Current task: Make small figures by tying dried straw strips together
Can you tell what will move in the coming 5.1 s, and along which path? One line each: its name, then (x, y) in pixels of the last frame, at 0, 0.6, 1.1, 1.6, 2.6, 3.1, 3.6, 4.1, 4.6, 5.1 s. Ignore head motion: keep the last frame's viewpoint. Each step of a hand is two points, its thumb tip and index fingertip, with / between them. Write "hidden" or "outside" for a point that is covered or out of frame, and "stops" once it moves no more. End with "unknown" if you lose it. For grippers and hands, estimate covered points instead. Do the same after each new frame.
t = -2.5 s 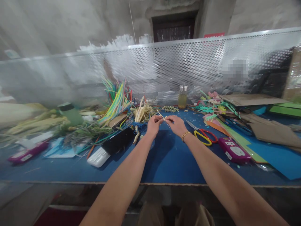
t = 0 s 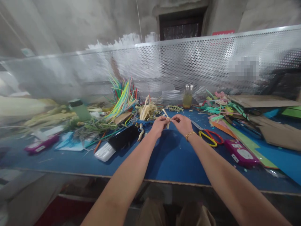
left hand: (171, 119)/(167, 120) (170, 119)/(167, 120) (169, 120)/(166, 121) (171, 121)/(168, 120) (173, 121)/(173, 116) (172, 119)/(171, 116) (172, 120)/(172, 116) (171, 118)/(169, 118) (167, 117)/(165, 117) (170, 119)/(170, 118)
right hand: (172, 121)/(172, 121) (172, 121)/(171, 121) (169, 124)/(167, 127) (172, 118)/(173, 120) (173, 117)/(175, 121) (172, 118)/(172, 120) (172, 118)/(173, 119) (171, 120)/(172, 117) (170, 121)/(169, 123) (170, 119)/(168, 120)

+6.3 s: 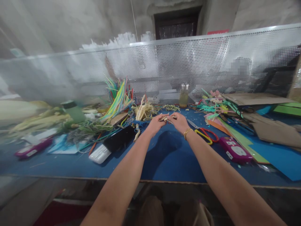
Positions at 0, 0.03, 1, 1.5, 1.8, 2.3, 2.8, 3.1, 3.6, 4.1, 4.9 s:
left hand: (168, 124)/(170, 117) (168, 124)/(170, 117) (168, 120)/(167, 116) (169, 121)/(168, 117) (169, 123)/(168, 116) (168, 123)/(168, 115) (166, 116)/(166, 117) (168, 120)/(167, 115) stops

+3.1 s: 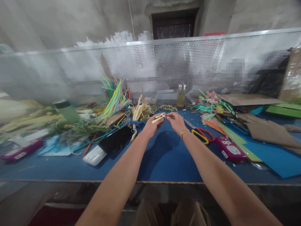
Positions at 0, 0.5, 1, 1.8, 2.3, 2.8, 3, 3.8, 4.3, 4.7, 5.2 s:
left hand: (165, 120)/(164, 115) (165, 118)/(164, 116) (167, 120)/(167, 117) (166, 119)/(165, 119) (164, 117)/(163, 116) (163, 117)/(162, 118) (163, 117)/(162, 117) (164, 119)/(163, 118) (163, 119)/(162, 118) (165, 119)/(163, 120) (165, 119)/(164, 121)
right hand: (167, 118)/(166, 117) (165, 116)/(165, 118) (165, 117)/(167, 118) (167, 113)/(168, 118) (163, 121)/(162, 126) (161, 122)/(162, 128) (162, 119)/(164, 126) (166, 117)/(167, 117) (168, 115)/(169, 116) (170, 115)/(171, 115) (167, 119)/(167, 120)

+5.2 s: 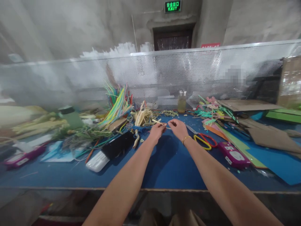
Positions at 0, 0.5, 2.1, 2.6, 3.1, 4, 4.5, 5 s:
small knotted pale straw figure: (161, 123) (163, 123) (165, 124) (165, 123) (165, 124) (165, 124) (167, 125) (168, 126)
left hand: (167, 125)/(166, 126) (167, 126)/(166, 129) (168, 124)/(166, 132) (168, 124)/(165, 132) (168, 124)/(165, 133) (168, 124)/(167, 133) (169, 126)/(168, 132) (171, 125)/(170, 131)

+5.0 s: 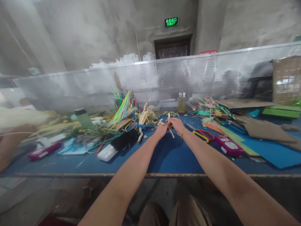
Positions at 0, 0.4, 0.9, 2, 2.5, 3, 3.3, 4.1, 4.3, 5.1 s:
left hand: (171, 122)/(170, 127) (167, 119)/(167, 127) (168, 121)/(168, 125) (166, 120)/(167, 121) (166, 121)/(167, 121) (164, 121)/(165, 121) (164, 121)/(165, 121) (164, 121)/(166, 119) (167, 122)/(170, 119) (168, 122)/(169, 118)

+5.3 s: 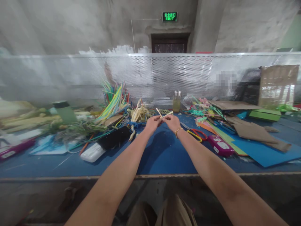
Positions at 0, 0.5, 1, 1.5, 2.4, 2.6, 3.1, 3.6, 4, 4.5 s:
small knotted pale straw figure: (161, 117) (161, 118) (159, 118) (160, 119) (155, 121) (156, 133) (158, 133) (165, 120) stops
left hand: (164, 120)/(164, 117) (163, 118)/(162, 118) (163, 119)/(161, 120) (163, 120)/(161, 121) (159, 122)/(157, 124) (159, 133)/(157, 134) (161, 135)/(159, 134) (167, 120)/(165, 122) (167, 122)/(165, 122) (167, 123)/(166, 123)
right hand: (163, 119)/(163, 121) (163, 120)/(163, 121) (166, 116)/(166, 118) (170, 115)/(168, 115) (195, 148)/(196, 152) (197, 149)/(197, 153) (195, 149)/(197, 154) (169, 126)/(165, 123) (168, 126)/(165, 127) (167, 127)/(166, 127)

